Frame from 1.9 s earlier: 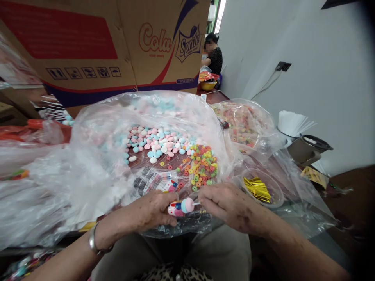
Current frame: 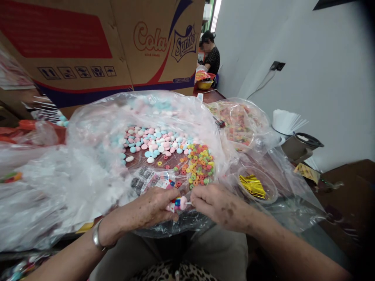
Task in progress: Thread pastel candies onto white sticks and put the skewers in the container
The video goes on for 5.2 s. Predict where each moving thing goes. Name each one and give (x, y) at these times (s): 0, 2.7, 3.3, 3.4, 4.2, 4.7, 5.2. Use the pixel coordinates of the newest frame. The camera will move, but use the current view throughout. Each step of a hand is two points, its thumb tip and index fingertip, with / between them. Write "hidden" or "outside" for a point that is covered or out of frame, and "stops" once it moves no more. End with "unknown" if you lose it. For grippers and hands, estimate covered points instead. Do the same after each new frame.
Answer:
pastel candy skewer: (182, 204) (170, 157) (158, 177) (158, 179) (165, 180) (163, 183) (164, 184)
clear printed candy wrapper: (173, 206) (162, 150) (147, 170) (147, 171) (156, 173) (155, 176) (157, 178)
left hand: (177, 216)/(178, 208) (153, 168)/(152, 165) (145, 145)/(141, 150) (145, 144)/(143, 151) (158, 151)/(154, 159) (154, 156)/(153, 159) (152, 156)/(154, 163)

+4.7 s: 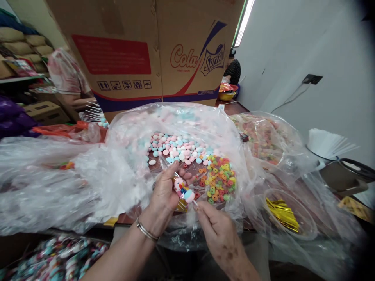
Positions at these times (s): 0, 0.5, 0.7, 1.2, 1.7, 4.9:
pastel candy skewer: (185, 192) (186, 193) (187, 194) (185, 190) (177, 184) hidden
left hand: (178, 163)/(178, 167) (176, 163)/(178, 170) (175, 163)/(176, 170) (184, 168)/(186, 176) (174, 159)/(174, 163) unknown
right hand: (199, 208)/(194, 220) (202, 209)/(194, 209) (205, 209)/(197, 218) (198, 208)/(192, 217) (199, 214)/(196, 224) unknown

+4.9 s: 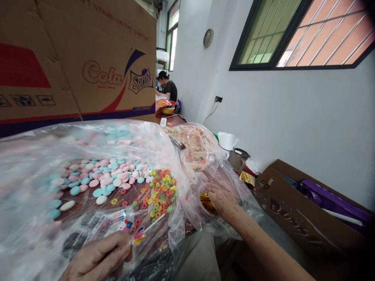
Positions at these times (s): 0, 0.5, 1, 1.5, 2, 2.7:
pastel candy skewer: hidden (132, 248) (132, 248) (147, 245) (138, 243) hidden
clear printed candy wrapper: hidden (129, 251) (129, 254) (144, 249) (136, 250) hidden
gold twist tie: hidden hidden hidden (167, 216) (146, 220) hidden

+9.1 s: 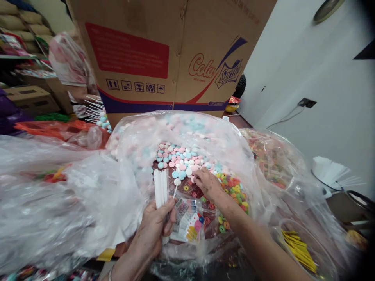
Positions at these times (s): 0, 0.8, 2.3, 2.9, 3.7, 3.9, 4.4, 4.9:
bundle of white sticks: (161, 193) (155, 193) (169, 195) (171, 195) (179, 197) (179, 197) (178, 197) (175, 197)
single white stick: (175, 193) (170, 190) (184, 194) (187, 194) (194, 198) (193, 198) (192, 199) (188, 201)
white and pink candy pair: hidden hidden hidden (200, 188) (204, 181) (203, 182) (200, 183) (193, 189)
left hand: (177, 197)/(175, 206) (172, 198)/(170, 202) (182, 205)/(179, 211) (184, 205)/(180, 213) (189, 210)/(186, 215) (190, 209)/(186, 214) stops
right hand: (194, 178)/(193, 181) (183, 180)/(179, 181) (209, 183)/(202, 179) (203, 188)/(198, 191) (205, 180)/(201, 177) (203, 181)/(199, 176) (200, 183)/(196, 175) (197, 194)/(189, 182)

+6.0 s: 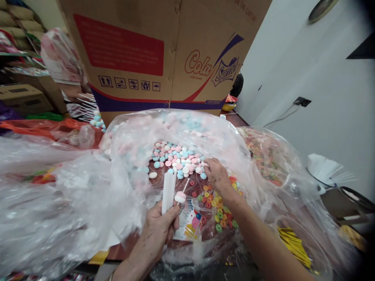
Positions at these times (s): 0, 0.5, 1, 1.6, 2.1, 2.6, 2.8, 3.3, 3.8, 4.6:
white and pink candy pair: hidden hidden hidden hidden (200, 172) (194, 178) (198, 176) (193, 180) (188, 182) hidden
right hand: (204, 168)/(200, 166) (205, 174)/(200, 172) (194, 177)/(191, 178) (194, 180)/(190, 179) (200, 175)/(199, 178) (197, 182)/(194, 183) (196, 177)/(200, 176) (193, 178)/(194, 174) (191, 183)/(185, 180) (204, 177)/(196, 174)

